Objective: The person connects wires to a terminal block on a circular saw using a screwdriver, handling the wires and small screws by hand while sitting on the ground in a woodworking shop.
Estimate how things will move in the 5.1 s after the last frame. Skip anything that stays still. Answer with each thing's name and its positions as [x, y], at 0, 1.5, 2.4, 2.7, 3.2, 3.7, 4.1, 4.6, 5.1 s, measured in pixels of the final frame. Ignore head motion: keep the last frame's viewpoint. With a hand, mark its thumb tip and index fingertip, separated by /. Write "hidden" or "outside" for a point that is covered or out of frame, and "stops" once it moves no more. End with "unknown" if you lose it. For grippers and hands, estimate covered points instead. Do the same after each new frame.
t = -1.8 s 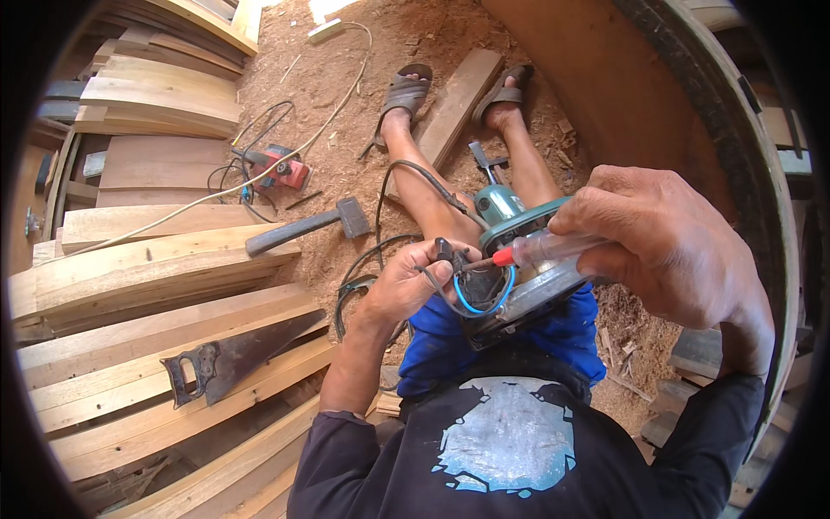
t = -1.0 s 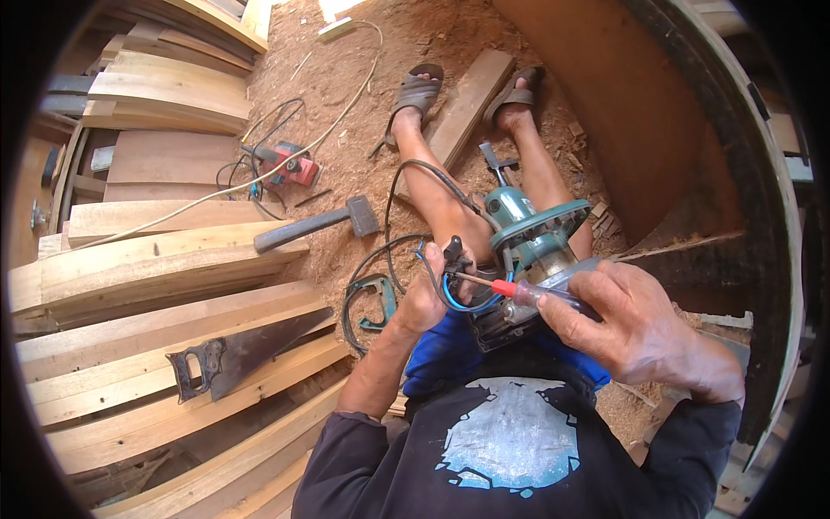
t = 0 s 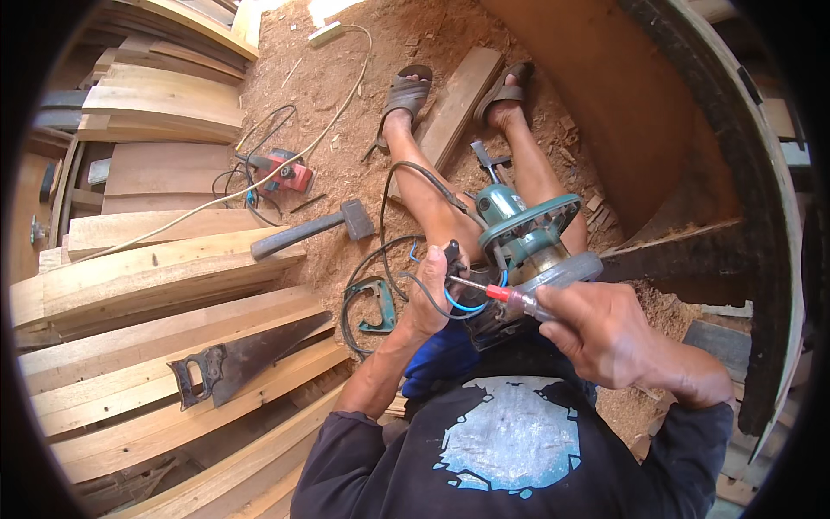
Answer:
screwdriver with red and clear handle: [514, 300] [440, 237] [453, 220] [449, 228] [503, 189] [490, 168] [511, 166] [511, 169] [501, 172]
black terminal block with wires: [454, 262] [411, 252] [438, 233] [431, 236] [439, 237] [468, 227] [484, 229] [486, 234] [484, 240]
left hand: [428, 243]/[463, 275] [415, 269]/[414, 221] [420, 278]/[386, 237] [430, 258]/[405, 226] [438, 262]/[424, 227] [467, 264]/[448, 238] [459, 257]/[457, 242] [459, 253]/[463, 237] [459, 258]/[466, 210]
right hand: [553, 328]/[549, 292] [455, 283]/[471, 268] [458, 273]/[478, 258] [453, 283]/[472, 266] [491, 245]/[507, 225] [473, 226]/[486, 216] [489, 218]/[505, 215] [496, 221]/[507, 218] [492, 226]/[501, 223]

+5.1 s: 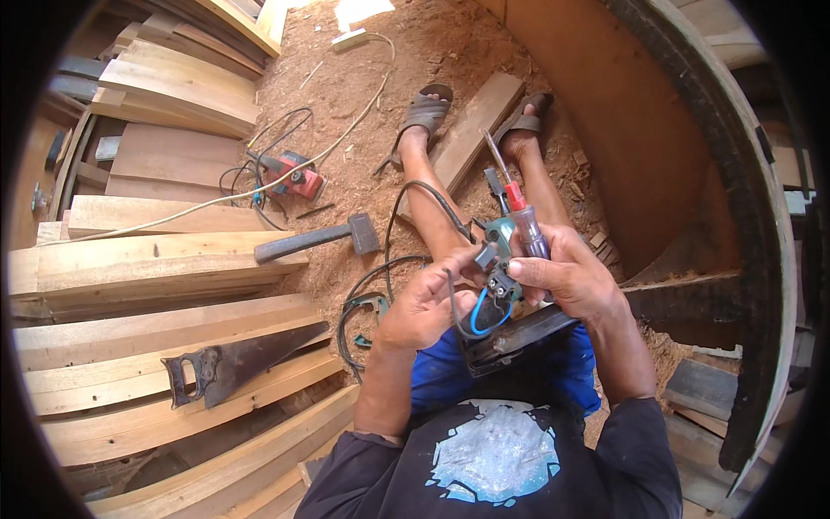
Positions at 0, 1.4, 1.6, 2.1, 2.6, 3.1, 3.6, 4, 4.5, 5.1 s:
screwdriver with red and clear handle: [521, 213] [501, 223] [501, 222] [494, 247] [495, 243] [512, 238] [506, 340] [507, 337] [499, 342] [493, 348]
black terminal block with wires: [497, 276] [476, 257] [478, 255] [465, 254] [457, 260] [451, 261] [431, 270] stops
left hand: [472, 292]/[480, 244] [462, 271]/[464, 238] [463, 268]/[467, 242] [456, 267]/[456, 244] [453, 273]/[448, 236] [447, 275]/[442, 245] [431, 286]/[425, 244] [432, 288]/[424, 252] [431, 292]/[418, 258] [434, 290]/[418, 265]
right hand: [508, 265]/[515, 261] [493, 274]/[494, 256] [493, 271]/[495, 256] [480, 300]/[498, 274] [488, 299]/[483, 261] [512, 291]/[514, 271] [539, 378]/[510, 336] [531, 375]/[512, 325] [517, 377]/[507, 326] [509, 378]/[495, 330]

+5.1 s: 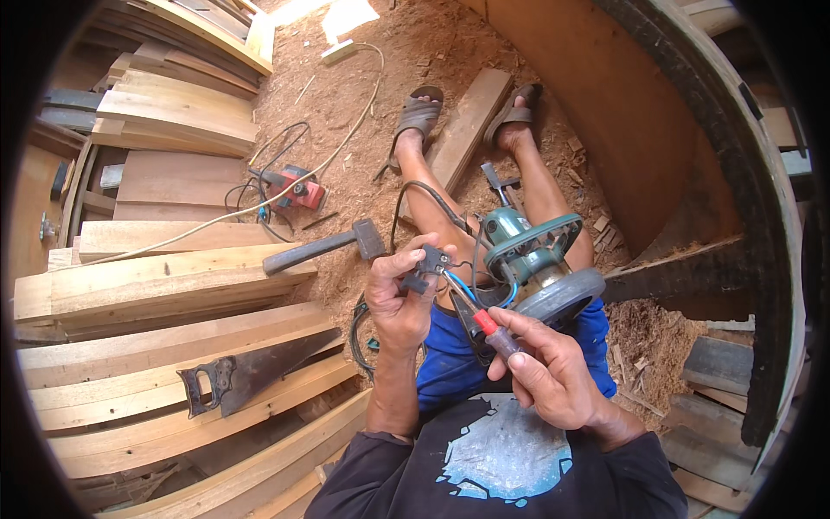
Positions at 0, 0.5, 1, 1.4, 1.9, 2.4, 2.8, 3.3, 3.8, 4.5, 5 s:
screwdriver with red and clear handle: [495, 333] [587, 294] [504, 281] [503, 283] [509, 276] [523, 272] [523, 264] [490, 275] [477, 283] [498, 264] [503, 264]
black terminal block with wires: [429, 263] [428, 262] [442, 270] [446, 270] [450, 270] [454, 275] [452, 274] [451, 278] [453, 270] [460, 273] [463, 271]
left hand: [433, 281]/[415, 257] [426, 280]/[414, 248] [439, 285]/[432, 255] [442, 283]/[440, 253] [444, 284]/[443, 253] [445, 287]/[450, 257] [444, 284]/[451, 260] [449, 289]/[452, 264] [451, 288]/[461, 270] [468, 293]/[462, 245] [471, 290]/[469, 253]
right hand: [513, 362]/[497, 316] [552, 336]/[556, 299] [485, 304]/[504, 298] [489, 302]/[510, 303] [490, 297]/[509, 301] [496, 293]/[495, 282] [500, 283]/[509, 277] [495, 296]/[499, 276] [491, 299]/[496, 283] [490, 293]/[500, 283] [500, 290]/[508, 285]

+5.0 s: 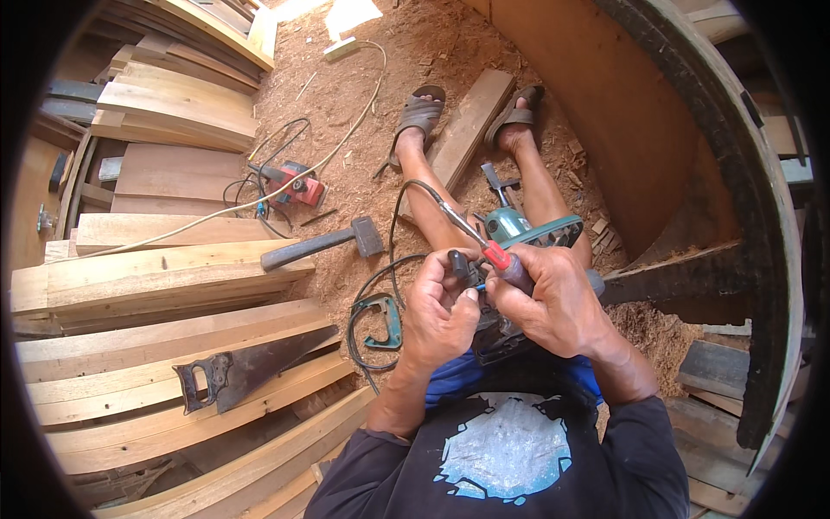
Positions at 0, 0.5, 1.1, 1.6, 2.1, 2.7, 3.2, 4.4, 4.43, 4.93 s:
screwdriver with red and clear handle: [504, 263] [514, 253] [511, 265] [504, 275] [510, 280] [510, 285] [511, 290] [548, 282] [550, 282] [537, 287]
black terminal block with wires: [464, 270] [470, 269] [464, 274] [465, 273] [466, 287] [465, 285] [469, 285] [463, 276] [462, 276] [474, 283]
left hand: [471, 289]/[471, 252] [469, 294]/[472, 250] [467, 287]/[462, 265] [465, 291]/[457, 271] [467, 300]/[458, 280] [460, 300]/[450, 286] [462, 302]/[452, 282] [462, 293]/[448, 268] [461, 292]/[448, 268] [469, 292]/[474, 250]
right hand: [501, 289]/[509, 285] [501, 278]/[508, 279] [504, 289]/[508, 283] [498, 288]/[510, 278] [498, 306]/[512, 294] [494, 308]/[507, 290] [493, 303]/[509, 298] [524, 309]/[526, 289] [526, 308]/[528, 288] [532, 302]/[519, 257]

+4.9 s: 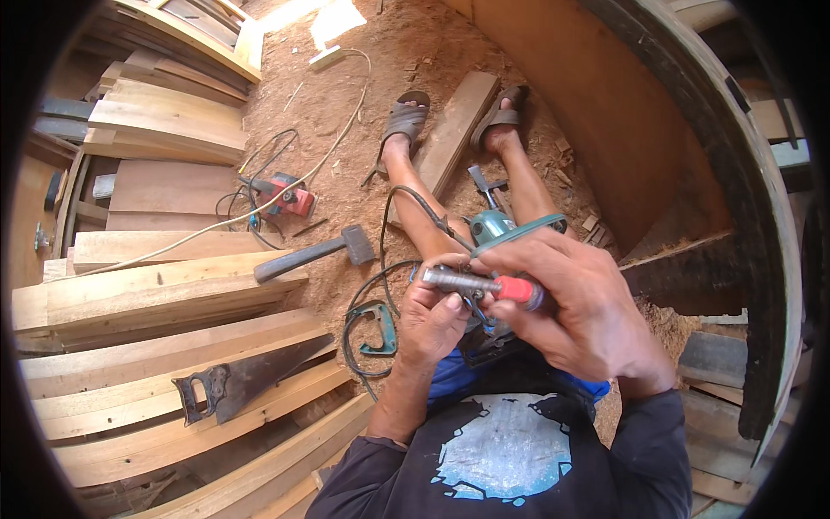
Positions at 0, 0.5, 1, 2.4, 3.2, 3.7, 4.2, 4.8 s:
screwdriver with red and clear handle: [519, 291] [513, 291] [524, 308] [489, 307] [546, 273] [541, 271] [529, 266] [527, 262]
black terminal block with wires: [460, 288] [445, 267] [426, 260] [441, 283] [455, 263] stops
left hand: [455, 297]/[460, 254] [450, 287]/[432, 244] [434, 279]/[412, 242] [440, 307]/[427, 270] [442, 283]/[457, 238] [452, 285]/[466, 241] [448, 285]/[470, 244] [442, 285]/[467, 246]
right hand: [516, 305]/[500, 262] [500, 309]/[498, 286] [501, 311]/[508, 289] [484, 328]/[491, 311] [586, 297]/[572, 258] [583, 288]/[567, 257] [607, 279]/[561, 251] [595, 272]/[554, 247]

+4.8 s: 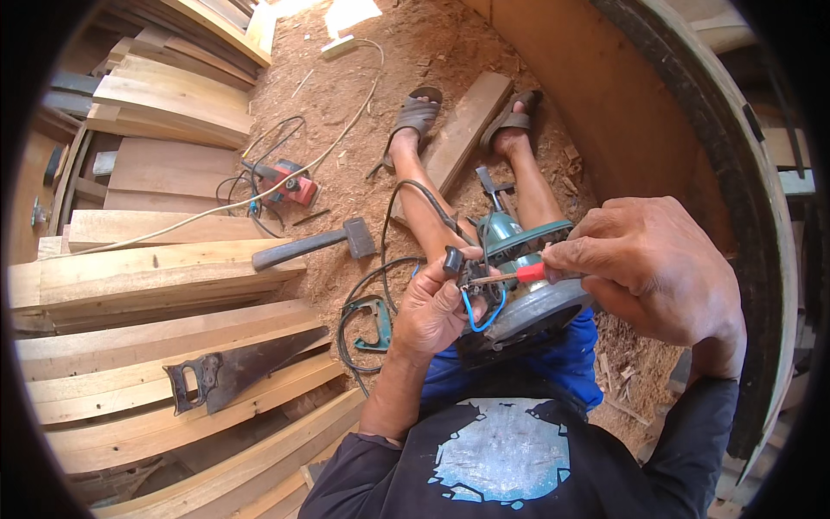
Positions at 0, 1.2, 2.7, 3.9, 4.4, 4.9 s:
screwdriver with red and clear handle: [539, 271] [523, 274] [520, 279] [510, 267] [547, 203] [473, 285]
black terminal block with wires: [463, 267] [450, 264] [450, 264] [445, 263] [445, 263] [436, 268]
left hand: [448, 288]/[475, 249] [437, 277]/[459, 247] [438, 285]/[458, 259] [434, 281]/[453, 249] [430, 280]/[451, 247] [431, 289]/[438, 246]
right hand: [605, 286]/[568, 259] [563, 294]/[577, 273] [579, 299]/[543, 268] [580, 285]/[545, 254] [588, 269]/[587, 216] [468, 317]/[482, 306]

